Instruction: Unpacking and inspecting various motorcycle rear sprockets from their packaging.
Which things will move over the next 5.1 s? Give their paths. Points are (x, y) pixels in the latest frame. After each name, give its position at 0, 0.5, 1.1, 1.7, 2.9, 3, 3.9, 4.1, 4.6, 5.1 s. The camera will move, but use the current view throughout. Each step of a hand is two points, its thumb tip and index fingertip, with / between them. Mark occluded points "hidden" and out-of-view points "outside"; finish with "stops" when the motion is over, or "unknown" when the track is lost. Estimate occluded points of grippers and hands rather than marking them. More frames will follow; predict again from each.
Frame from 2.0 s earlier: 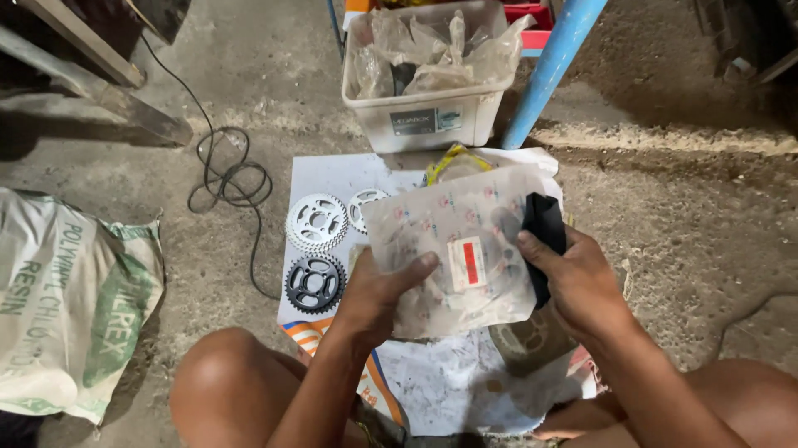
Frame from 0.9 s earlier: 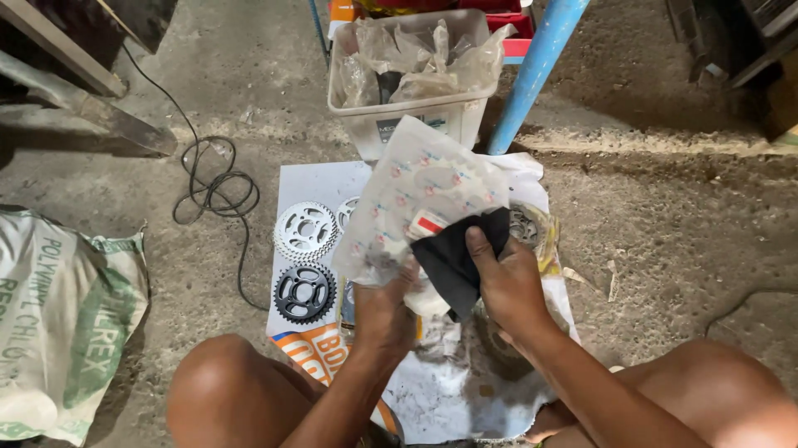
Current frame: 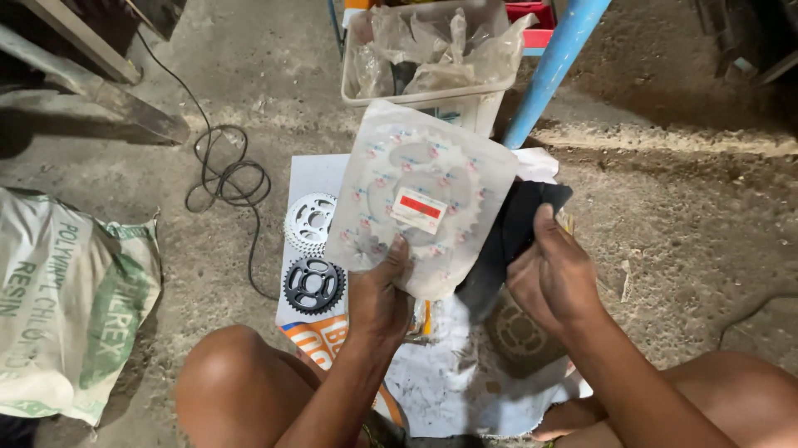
sprocket in white printed bag with red label: (421, 199) (420, 203) (472, 205) (416, 236) (410, 214) (410, 216) (372, 222) (408, 246) (386, 254) (357, 244)
black cloth: (511, 236) (506, 225) (518, 247) (493, 266) (527, 231) (518, 226) (519, 261) (510, 254) (488, 300) (547, 263)
left hand: (397, 239)/(381, 218) (400, 240)/(385, 220) (368, 253)/(399, 221) (385, 222)/(387, 243) (371, 229)/(383, 224) (376, 232)/(388, 226) (348, 227)/(362, 224) (385, 235)/(393, 240) (375, 235)/(377, 239) (348, 252)/(356, 240)
right hand: (554, 206)/(509, 196) (562, 212)/(515, 184) (496, 249)/(510, 228) (478, 277)/(472, 268) (506, 250)/(547, 174) (489, 254)/(531, 175) (531, 290)/(533, 251) (506, 298)/(471, 259) (503, 321)/(479, 280) (603, 266)/(604, 250)

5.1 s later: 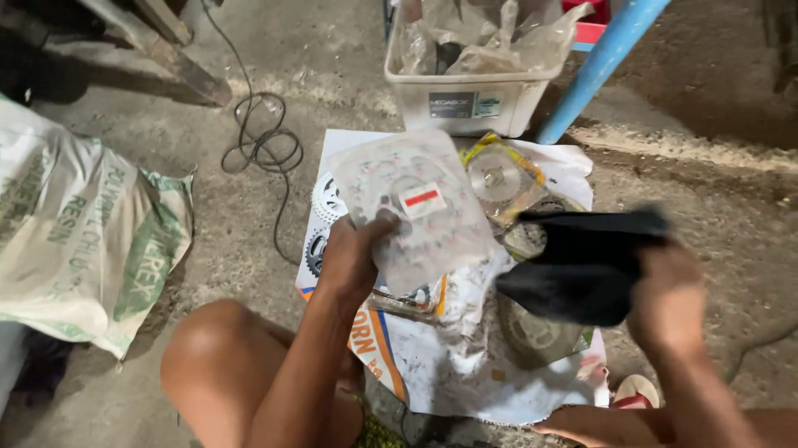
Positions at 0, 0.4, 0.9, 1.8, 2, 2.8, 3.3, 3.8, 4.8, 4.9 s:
sprocket in white printed bag with red label: (411, 205) (497, 244) (516, 263) (417, 259) (439, 260) (428, 281) stops
black cloth: (581, 264) (493, 369) (581, 338) (602, 347) (624, 333) (659, 329) (666, 327) (667, 219) (489, 198) (501, 232)
sprocket in dusty greenish bag: (541, 332) (541, 332) (541, 332) (541, 332) (541, 332) (611, 264) (685, 213) (694, 197) (564, 179) (551, 199)
left hand: (386, 223)/(393, 213) (460, 280)/(459, 246) (454, 272)/(446, 267) (405, 276)/(389, 281) (408, 282)/(404, 289) (523, 310)/(502, 309) (511, 279)/(515, 279) (484, 207)/(497, 185) (440, 181)/(482, 171) (447, 189)/(487, 179)
right hand: (641, 274)/(645, 257) (534, 291)/(521, 278) (549, 255)/(559, 261) (651, 339)/(670, 321) (657, 332)/(666, 318) (723, 344)/(742, 342) (733, 349)/(751, 344) (625, 286)/(632, 255) (513, 247)/(494, 175) (490, 277)/(465, 221)

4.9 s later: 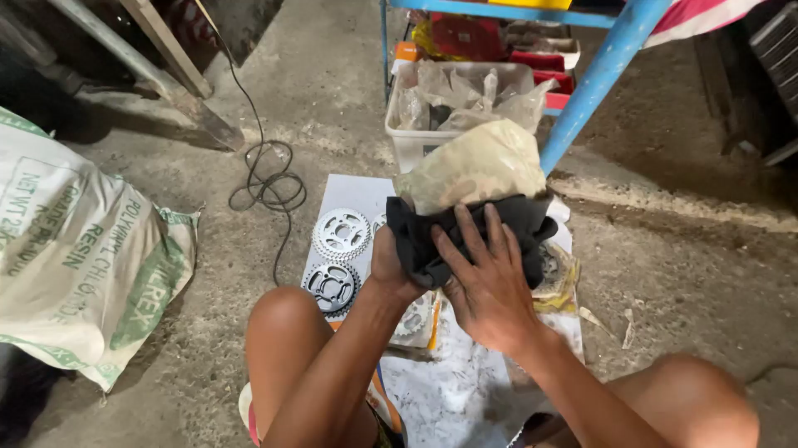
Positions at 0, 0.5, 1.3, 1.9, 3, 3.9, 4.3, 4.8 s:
black cloth: (464, 236) (480, 224) (513, 289) (566, 254) (515, 294) (597, 241) (486, 226) (480, 242)
sprocket in dusty greenish bag: (474, 180) (487, 234) (491, 258) (494, 214) (494, 271) (490, 252) (491, 265) (501, 262)
left hand: (422, 208)/(453, 200) (449, 237)/(470, 241) (437, 230)/(492, 250) (451, 245)/(453, 259) (489, 282)/(480, 288) (433, 266)/(433, 278) (454, 267)/(446, 287) (449, 268)/(439, 287)
right hand: (457, 274)/(435, 228) (475, 253)/(457, 208) (534, 196)/(529, 202) (653, 203)/(636, 191) (523, 207)/(521, 243) (680, 191)/(651, 207) (520, 239)/(498, 226) (511, 259)/(501, 240)

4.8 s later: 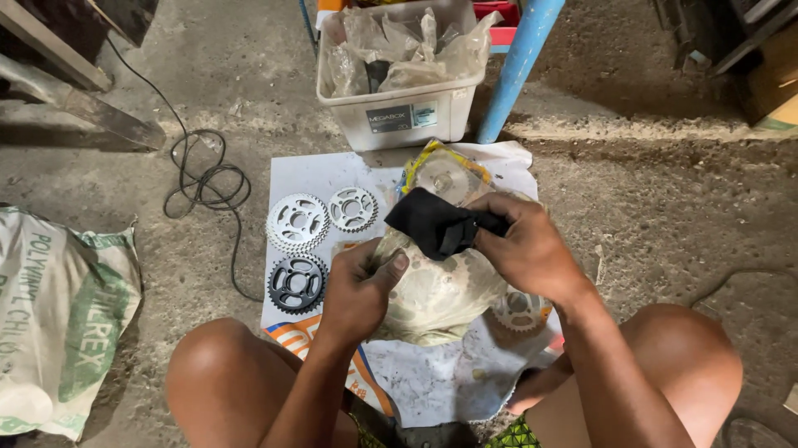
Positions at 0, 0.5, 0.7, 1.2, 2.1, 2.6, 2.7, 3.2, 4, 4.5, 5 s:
black cloth: (436, 224) (436, 212) (437, 201) (564, 176) (462, 232) (441, 226) (446, 217) (454, 196) (511, 187) (506, 188) (470, 238)
sprocket in dusty greenish bag: (439, 276) (431, 284) (435, 283) (423, 275) (414, 268) (426, 274) (429, 268) (419, 258) (394, 232) (392, 227) (364, 209)
left hand: (403, 261)/(394, 285) (396, 259)/(391, 284) (398, 260)/(394, 285) (367, 254)/(373, 259) (372, 244)/(373, 251) (374, 245)/(376, 254) (376, 247)/(382, 252) (375, 245)/(378, 261) (341, 230)/(343, 234) (336, 220)/(339, 226) (315, 228)/(321, 227)
right hand: (473, 240)/(459, 218) (478, 220)/(463, 211) (481, 204)/(471, 207) (602, 164)/(583, 143) (507, 241)/(485, 235) (460, 242)/(468, 203) (474, 227)/(476, 189) (487, 197)/(486, 181) (554, 163)/(517, 156) (482, 198)/(491, 188) (446, 226)/(461, 219)

